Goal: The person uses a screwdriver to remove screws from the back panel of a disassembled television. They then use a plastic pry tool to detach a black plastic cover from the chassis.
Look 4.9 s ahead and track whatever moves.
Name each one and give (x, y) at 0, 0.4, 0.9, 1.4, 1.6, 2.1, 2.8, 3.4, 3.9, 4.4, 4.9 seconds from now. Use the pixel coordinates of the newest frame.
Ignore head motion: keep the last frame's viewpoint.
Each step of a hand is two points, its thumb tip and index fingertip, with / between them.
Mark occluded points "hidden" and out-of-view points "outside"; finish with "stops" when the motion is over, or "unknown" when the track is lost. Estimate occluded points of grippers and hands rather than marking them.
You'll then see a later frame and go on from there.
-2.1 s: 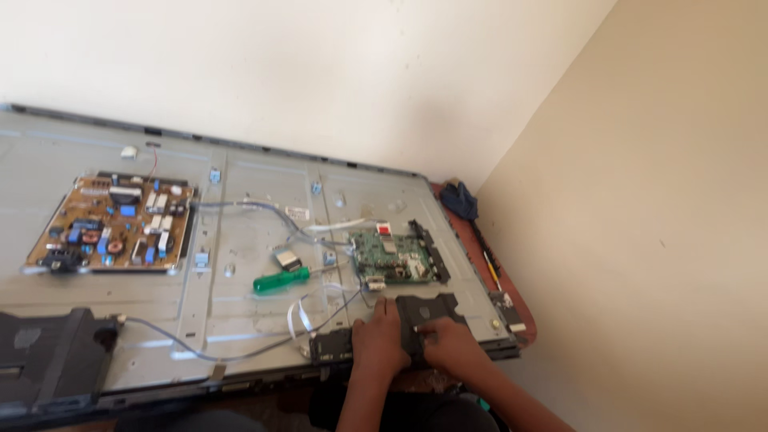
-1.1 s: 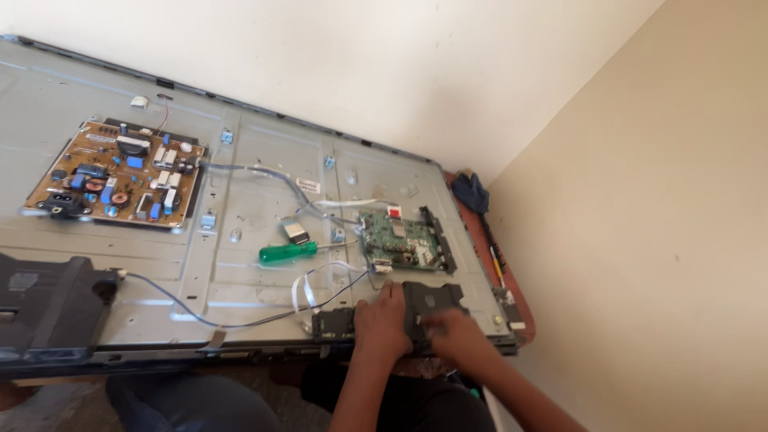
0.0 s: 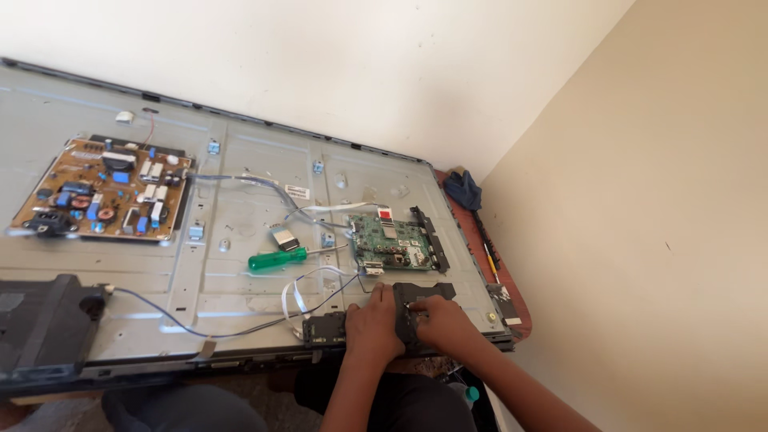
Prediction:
small flat-bladed pry tool: (410, 306) (415, 297) (410, 318) (407, 313) (405, 305) (418, 323) (408, 298) (403, 292) stops
right hand: (422, 322)/(415, 310) (420, 320)/(411, 310) (418, 327)/(407, 316) (416, 325)/(409, 314) (416, 323)/(409, 313) (425, 327)/(416, 316) (425, 308)/(411, 297) (418, 303)/(406, 291) stops

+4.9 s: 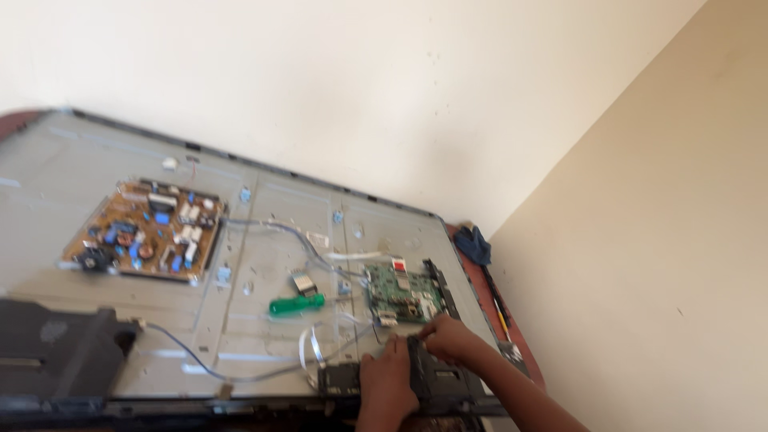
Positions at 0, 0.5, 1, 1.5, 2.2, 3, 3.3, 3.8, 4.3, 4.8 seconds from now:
small flat-bladed pry tool: (421, 337) (435, 340) (451, 344) (454, 346) (476, 388) (467, 387) (435, 374) (424, 346) (426, 342) (426, 331)
right hand: (436, 347)/(422, 337) (435, 325)/(427, 314) (465, 374)/(454, 350) (470, 377)/(458, 354) (494, 418)/(483, 404) (487, 409)/(482, 389) (454, 398)/(442, 376) (432, 362)/(431, 355) (436, 360)/(434, 349) (435, 336)/(433, 332)

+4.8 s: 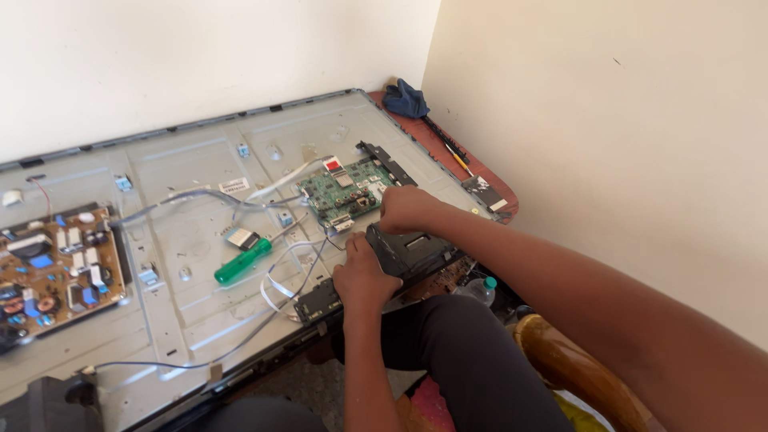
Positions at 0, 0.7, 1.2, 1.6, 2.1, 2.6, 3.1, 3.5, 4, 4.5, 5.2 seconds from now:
small flat-bladed pry tool: (382, 228) (395, 233) (406, 237) (452, 238) (462, 233) (493, 215) (449, 248) (447, 251) (446, 248) (443, 251) (442, 243)
left hand: (399, 284)/(359, 235) (395, 286)/(354, 235) (399, 287)/(355, 237) (451, 228)/(433, 214) (445, 218)/(446, 225) (488, 270)/(482, 272) (482, 293)/(467, 278) (400, 264)/(357, 231) (414, 285)/(355, 232) (405, 277)/(361, 231) (404, 278)/(360, 232)
right hand: (391, 227)/(390, 225) (391, 210)/(381, 204) (427, 240)/(411, 235) (475, 242)/(455, 237) (491, 241)/(465, 233) (501, 229)/(492, 215) (469, 256)/(459, 252) (467, 269)/(449, 256) (468, 263)/(454, 257) (463, 265)/(448, 251) (458, 258)/(445, 247)

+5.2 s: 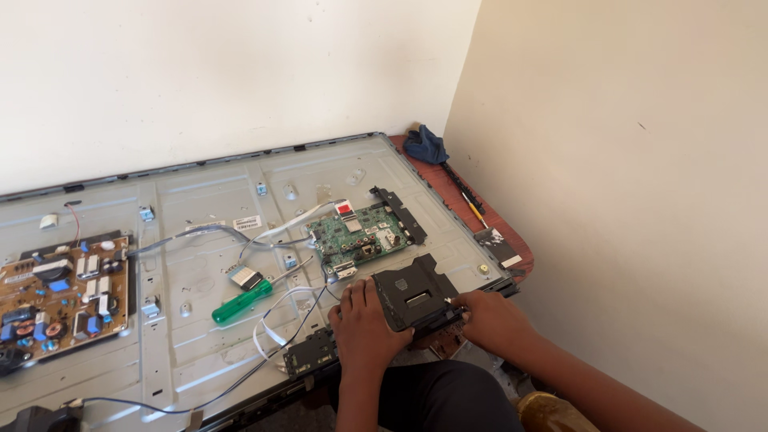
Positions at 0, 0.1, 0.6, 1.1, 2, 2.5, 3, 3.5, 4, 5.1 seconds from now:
small flat-bladed pry tool: (451, 301) (450, 300) (454, 305) (454, 300) (457, 294) (465, 292) (465, 316) (461, 305) (454, 296) (452, 295)
right hand: (467, 319)/(455, 305) (467, 319)/(455, 303) (474, 321)/(458, 304) (475, 322)/(458, 304) (476, 309)/(460, 295) (481, 302)/(469, 293) (473, 315)/(466, 305) (479, 326)/(462, 301) (473, 313)/(458, 298) (467, 317)/(454, 300)

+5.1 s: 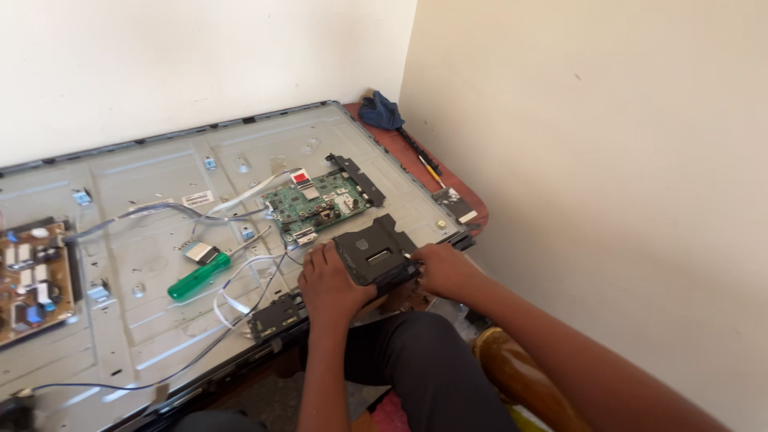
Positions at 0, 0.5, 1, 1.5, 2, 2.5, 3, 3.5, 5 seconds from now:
small flat-bladed pry tool: (409, 256) (399, 242) (403, 244) (402, 249) (395, 230) (402, 255) (406, 255) (442, 230) (441, 231)
left hand: (370, 290)/(325, 243) (370, 291)/(328, 244) (369, 288)/(326, 240) (368, 286)/(327, 239) (369, 284)/(327, 239) (374, 286)/(331, 237) (375, 284)/(330, 236) (376, 249)/(368, 250) (372, 219)/(366, 224)
right hand: (424, 275)/(412, 260) (415, 266)/(401, 249) (420, 266)/(403, 247) (422, 270)/(403, 246) (418, 259)/(399, 240) (426, 266)/(404, 246) (429, 273)/(411, 250) (452, 247)/(449, 232) (454, 245)/(444, 232)

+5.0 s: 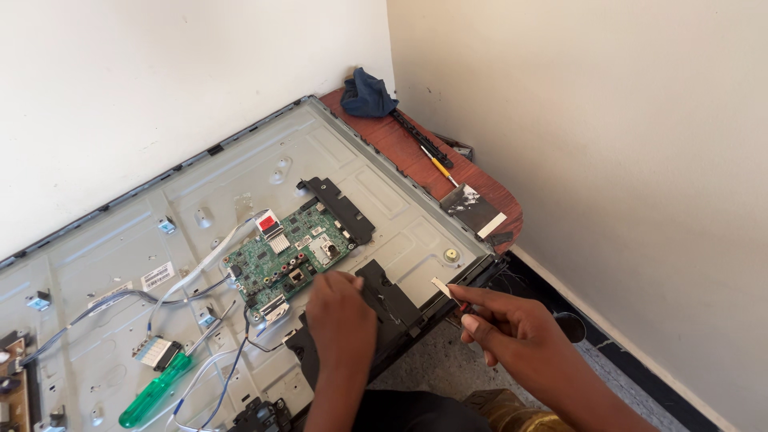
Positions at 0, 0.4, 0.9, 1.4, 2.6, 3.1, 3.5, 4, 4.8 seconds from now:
small flat-bladed pry tool: (448, 292) (452, 285) (446, 296) (410, 321) (417, 316) (404, 292) (403, 290) (385, 298) (390, 291)
left hand: (357, 279)/(351, 285) (399, 311)/(397, 307) (397, 320)/(369, 287) (407, 360)/(342, 288) (399, 355)/(347, 290) (395, 349)/(343, 290) (395, 352)/(342, 289) (397, 346)/(343, 284) (402, 347)/(346, 285)
right hand: (465, 318)/(454, 288) (467, 310)/(460, 287) (465, 325)/(454, 292) (441, 351)/(416, 323) (441, 326)/(421, 310) (433, 316)/(416, 301) (432, 311)/(412, 298) (414, 319)/(392, 296) (411, 308)/(395, 290)

